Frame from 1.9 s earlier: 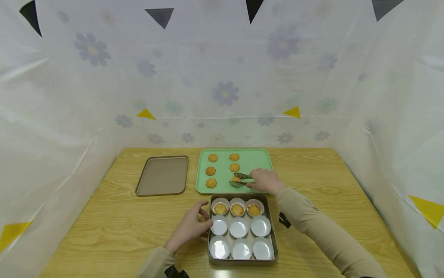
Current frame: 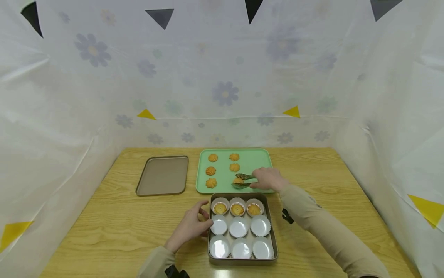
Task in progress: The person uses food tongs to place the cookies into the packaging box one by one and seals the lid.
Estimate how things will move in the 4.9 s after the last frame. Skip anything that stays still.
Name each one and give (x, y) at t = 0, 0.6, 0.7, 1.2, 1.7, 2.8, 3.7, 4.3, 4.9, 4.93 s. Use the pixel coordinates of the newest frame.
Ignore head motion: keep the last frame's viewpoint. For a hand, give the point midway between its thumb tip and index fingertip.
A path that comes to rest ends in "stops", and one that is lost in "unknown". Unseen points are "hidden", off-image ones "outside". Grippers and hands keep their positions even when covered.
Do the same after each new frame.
metal food tongs: (248, 180) (247, 177) (247, 177) (244, 184) (241, 203) (234, 217) (233, 218) (245, 186) (255, 171) (255, 171)
round swirl cookie: (238, 181) (237, 178) (236, 177) (232, 185) (226, 205) (220, 221) (219, 224) stops
right hand: (254, 184) (254, 181) (254, 180) (251, 188) (253, 209) (243, 220) (239, 218) (250, 190) (260, 180) (260, 180)

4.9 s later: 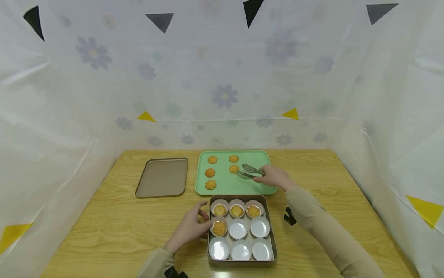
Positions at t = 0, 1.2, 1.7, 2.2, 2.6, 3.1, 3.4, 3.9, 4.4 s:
metal food tongs: (254, 173) (247, 170) (246, 169) (244, 169) (244, 169) (246, 169) stops
right hand: (259, 181) (251, 172) (249, 171) (249, 174) (249, 175) (250, 172) stops

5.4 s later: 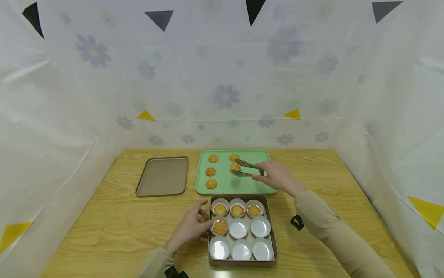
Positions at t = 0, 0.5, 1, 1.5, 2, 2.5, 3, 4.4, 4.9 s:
metal food tongs: (250, 170) (251, 176) (251, 186) (254, 199) (254, 211) (253, 218) stops
flower-shaped cookie: (235, 168) (235, 174) (235, 184) (237, 199) (238, 213) (238, 222) (237, 226) stops
right hand: (256, 176) (259, 184) (259, 191) (264, 205) (264, 214) (261, 220) stops

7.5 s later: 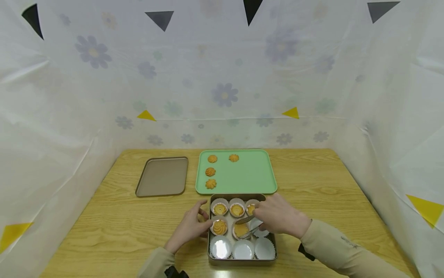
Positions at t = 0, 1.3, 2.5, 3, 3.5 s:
metal food tongs: (251, 225) (250, 220) (251, 216) (249, 207) (255, 168)
right hand: (266, 226) (262, 222) (261, 220) (257, 210) (260, 174)

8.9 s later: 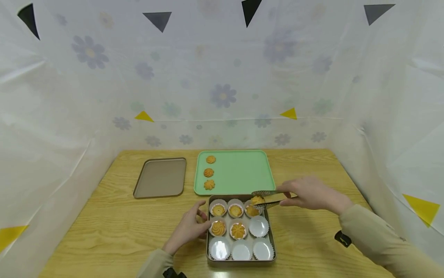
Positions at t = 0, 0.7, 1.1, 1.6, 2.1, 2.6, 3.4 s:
metal food tongs: (272, 198) (271, 212) (270, 216) (269, 218) stops
flower-shaped cookie: (257, 200) (258, 218) (259, 223) stops
right hand: (282, 203) (282, 217) (282, 221) (280, 221) stops

